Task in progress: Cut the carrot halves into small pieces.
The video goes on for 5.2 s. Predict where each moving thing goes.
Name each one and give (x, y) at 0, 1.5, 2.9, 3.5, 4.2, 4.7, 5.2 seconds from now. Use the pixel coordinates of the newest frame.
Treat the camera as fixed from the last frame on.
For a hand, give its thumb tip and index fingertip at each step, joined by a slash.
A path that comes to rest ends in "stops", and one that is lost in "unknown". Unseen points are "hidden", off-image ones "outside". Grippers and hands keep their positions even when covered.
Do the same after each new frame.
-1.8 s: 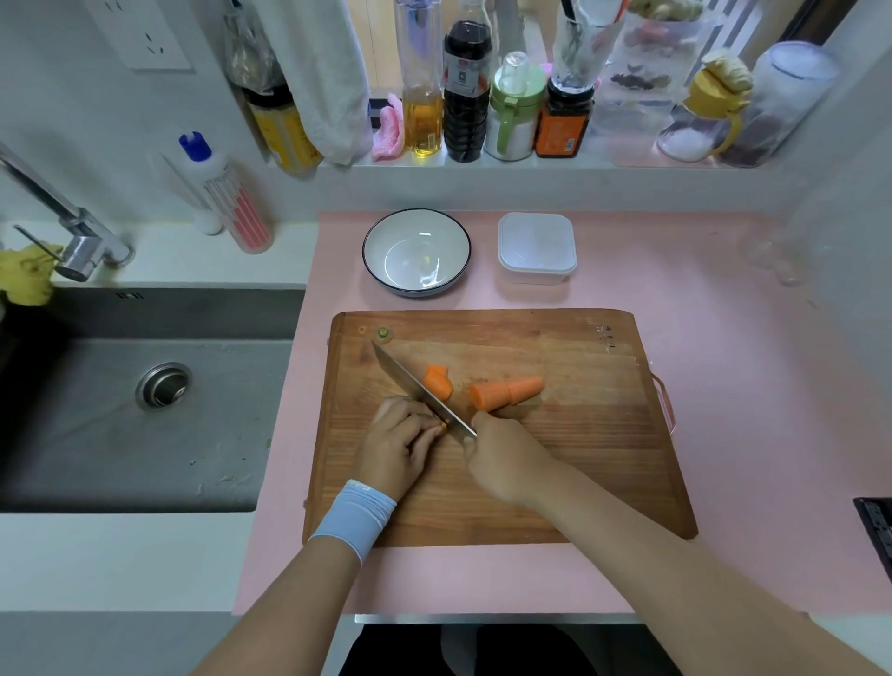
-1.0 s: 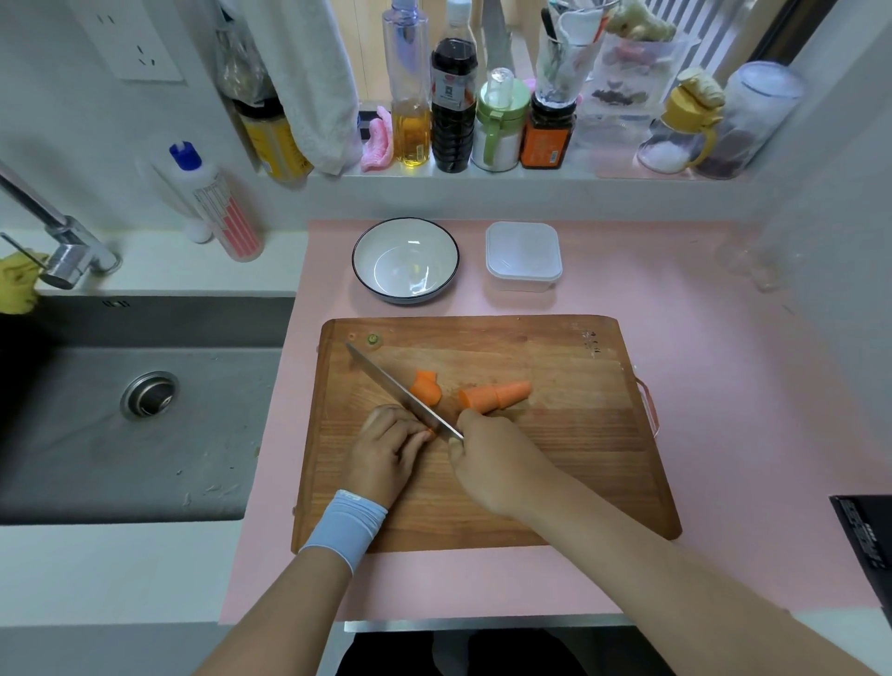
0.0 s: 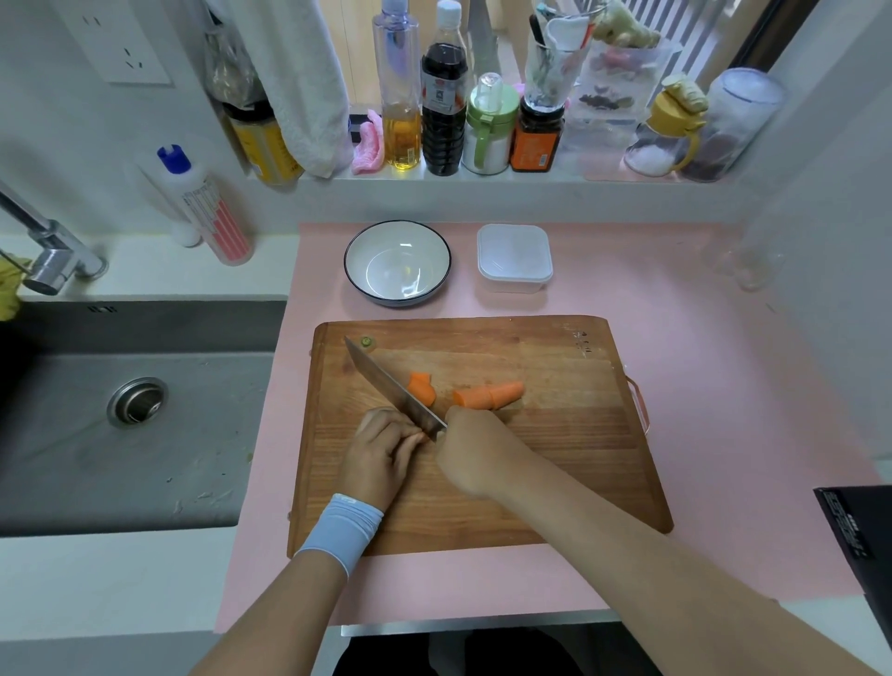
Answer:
thick carrot section: (422, 439) (423, 415) (419, 439) (422, 418) (417, 439) (420, 417) (420, 416)
right hand: (448, 433)/(450, 447) (436, 440)/(443, 445) (446, 449)/(455, 456) (442, 451)/(453, 456) (450, 444)/(450, 464) (450, 442)/(453, 469) (440, 451)/(448, 455)

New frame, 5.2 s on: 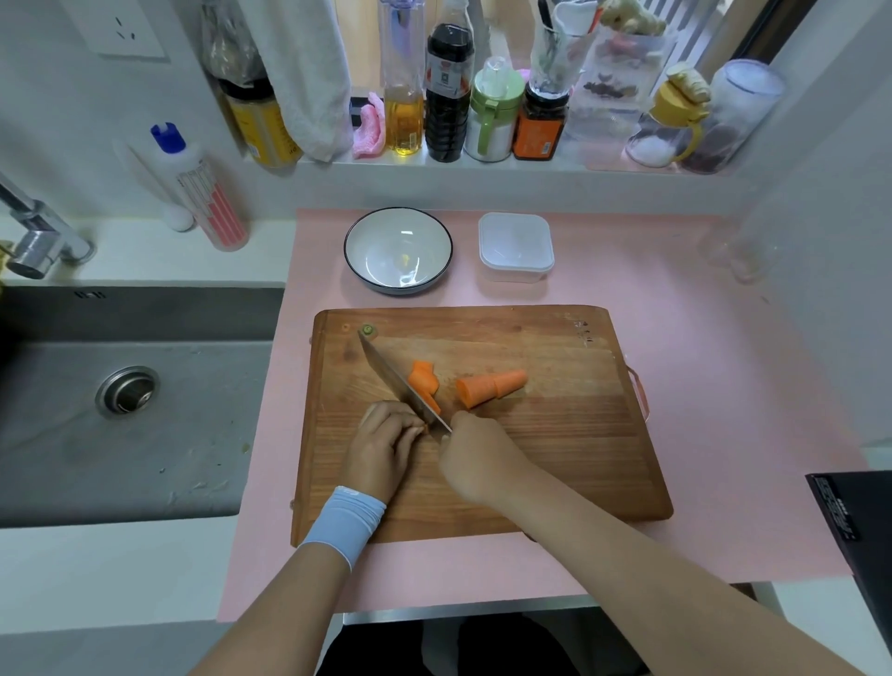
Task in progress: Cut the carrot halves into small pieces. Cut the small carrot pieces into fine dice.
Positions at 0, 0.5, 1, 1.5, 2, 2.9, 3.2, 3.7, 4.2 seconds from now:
steel kitchen knife: (411, 392) (405, 387) (432, 337) (452, 338) (456, 317) (515, 345) (499, 366) (481, 401) (481, 398)
thick carrot section: (428, 403) (430, 403) (423, 402) (435, 387) (421, 363) (392, 362) stops
middle carrot section: (475, 389) (475, 389) (475, 389) (475, 389) (475, 389) (469, 417) (461, 433) (448, 450) (460, 432)
left hand: (415, 420)/(415, 425) (420, 425)/(417, 423) (403, 379)/(390, 361) (441, 408)/(445, 376) (431, 382)/(427, 355) (463, 430)/(484, 406) (462, 449)/(477, 416) (450, 467)/(453, 437) (465, 450)/(439, 405)
right hand: (448, 438)/(455, 442) (438, 432)/(442, 431) (455, 367)/(461, 376) (487, 368)/(485, 353) (488, 349)/(494, 337) (544, 378)/(537, 373) (532, 399)/(523, 395) (511, 432)/(507, 433) (514, 428)/(507, 427)

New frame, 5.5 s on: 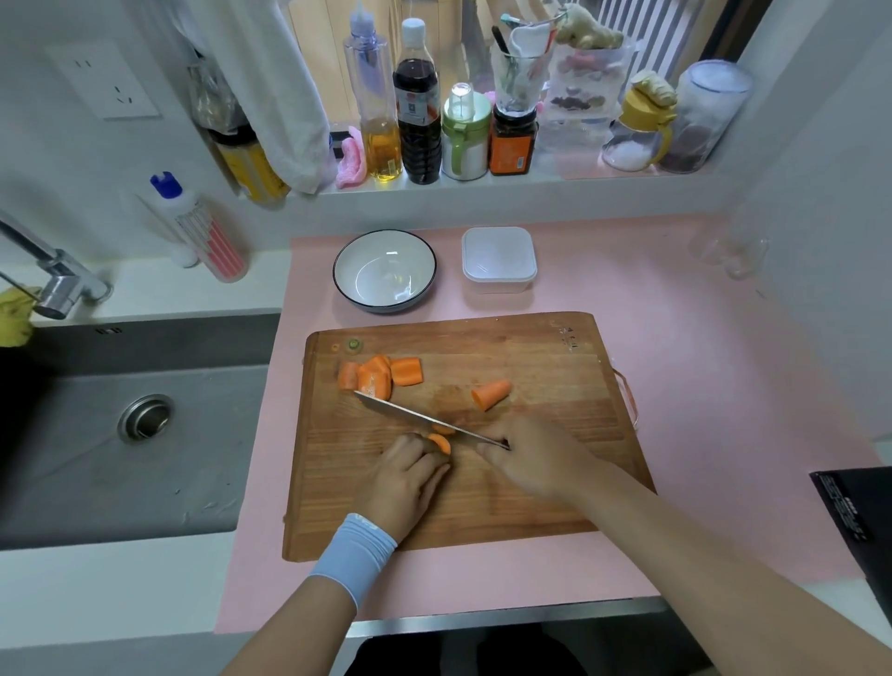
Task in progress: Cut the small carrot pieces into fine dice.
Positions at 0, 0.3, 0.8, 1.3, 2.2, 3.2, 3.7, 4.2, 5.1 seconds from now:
steel kitchen knife: (440, 424) (429, 438) (435, 432) (435, 419) (424, 434) (440, 426) (435, 425) (418, 421) (429, 433)
right hand: (481, 443)/(509, 463) (470, 443)/(445, 430) (483, 443)/(481, 457) (482, 433)/(504, 453) (469, 439)/(444, 432) (493, 440)/(518, 457) (484, 438)/(509, 456) (462, 439)/(481, 453) (483, 444)/(506, 459)

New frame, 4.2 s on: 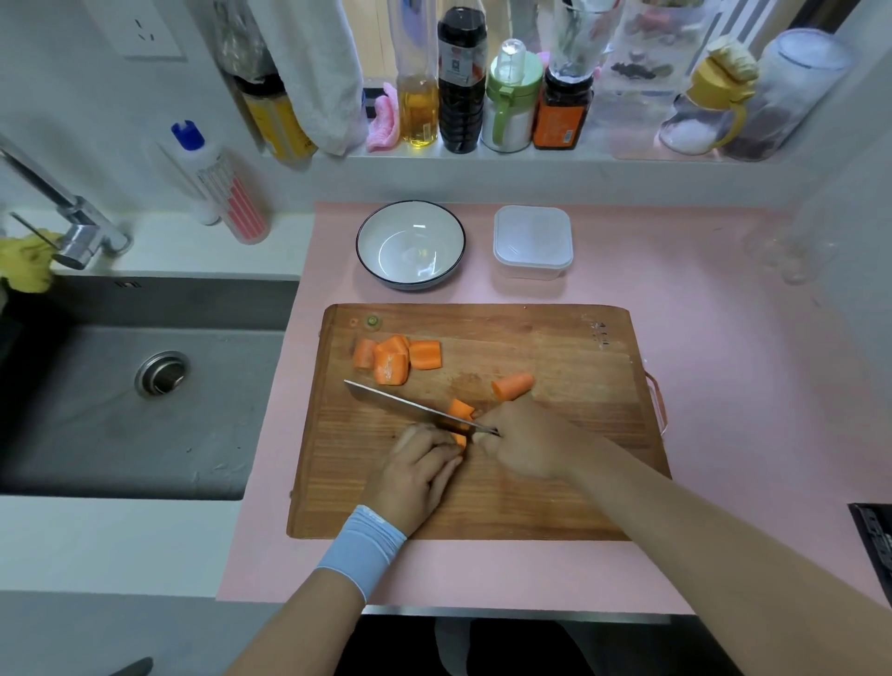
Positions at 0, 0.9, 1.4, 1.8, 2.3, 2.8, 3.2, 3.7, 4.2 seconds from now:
steel kitchen knife: (435, 413) (446, 428) (445, 422) (438, 424) (430, 423) (433, 425) (436, 425) stops
right hand: (479, 435)/(498, 453) (501, 445)/(526, 464) (504, 441)/(528, 459) (493, 441)/(515, 458) (479, 439)/(505, 450) (483, 440)/(507, 448) stops

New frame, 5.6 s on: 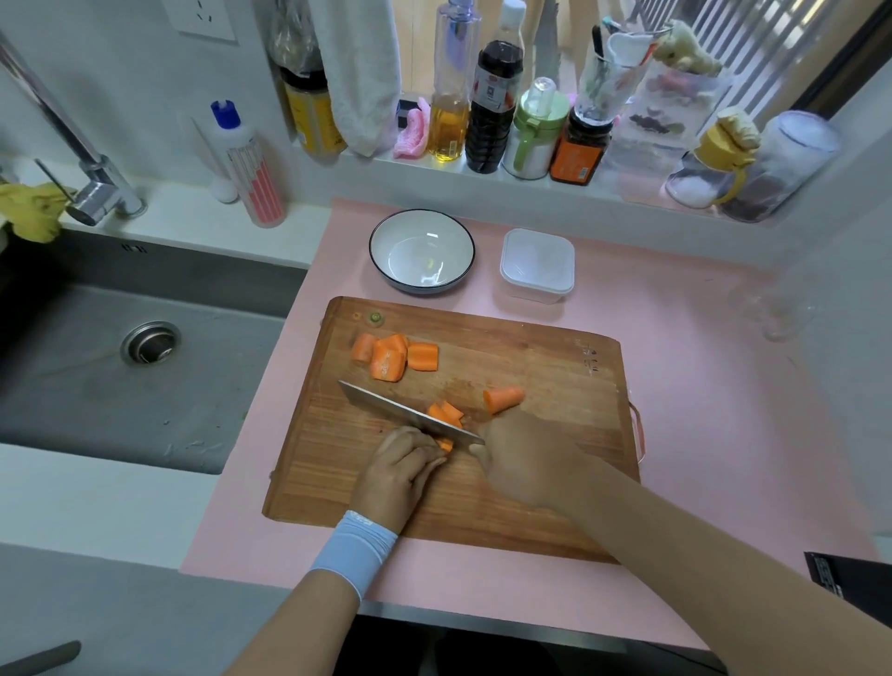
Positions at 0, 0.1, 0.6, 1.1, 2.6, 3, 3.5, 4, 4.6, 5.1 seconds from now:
steel kitchen knife: (425, 420) (425, 420) (426, 425) (421, 424) (424, 428) (438, 433) (415, 423) (417, 425) (426, 432) (419, 431)
right hand: (471, 443)/(490, 459) (473, 441)/(493, 458) (473, 451)/(492, 467) (467, 445)/(484, 459) (478, 450)/(496, 464) (485, 452)/(504, 469) (461, 444)/(472, 455) (461, 449)/(470, 460) (473, 454)/(491, 472) (472, 458)/(490, 477)

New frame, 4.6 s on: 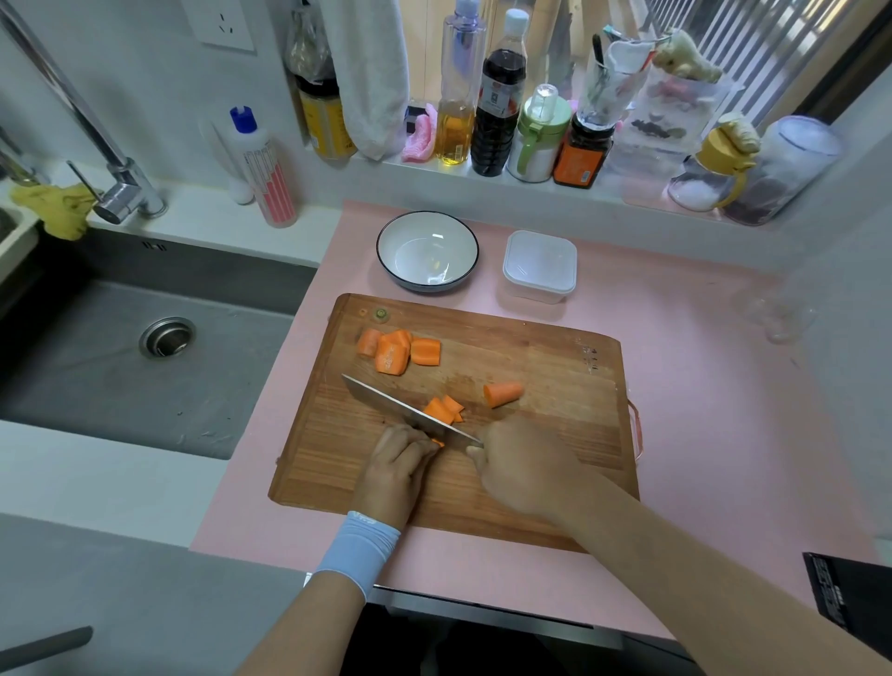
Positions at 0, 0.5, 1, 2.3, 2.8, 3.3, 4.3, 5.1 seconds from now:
steel kitchen knife: (425, 420) (418, 418) (414, 416) (420, 418) (447, 372) (476, 360) (530, 330) (520, 370)
middle carrot section: (440, 415) (440, 415) (440, 416) (442, 415) (441, 419) (444, 403) (407, 373) (407, 373)
left hand: (431, 443)/(433, 446) (429, 441)/(433, 444) (427, 438)/(431, 442) (427, 441)/(429, 441) (425, 423)/(424, 412) (446, 419)/(455, 387) (499, 386)/(499, 363) (492, 404)/(494, 372)
right hand: (469, 441)/(487, 459) (468, 446)/(485, 464) (466, 446)/(477, 462) (460, 441)/(475, 454) (488, 403)/(496, 431) (519, 383)/(505, 372) (559, 374)/(551, 386) (544, 405)/(544, 428)

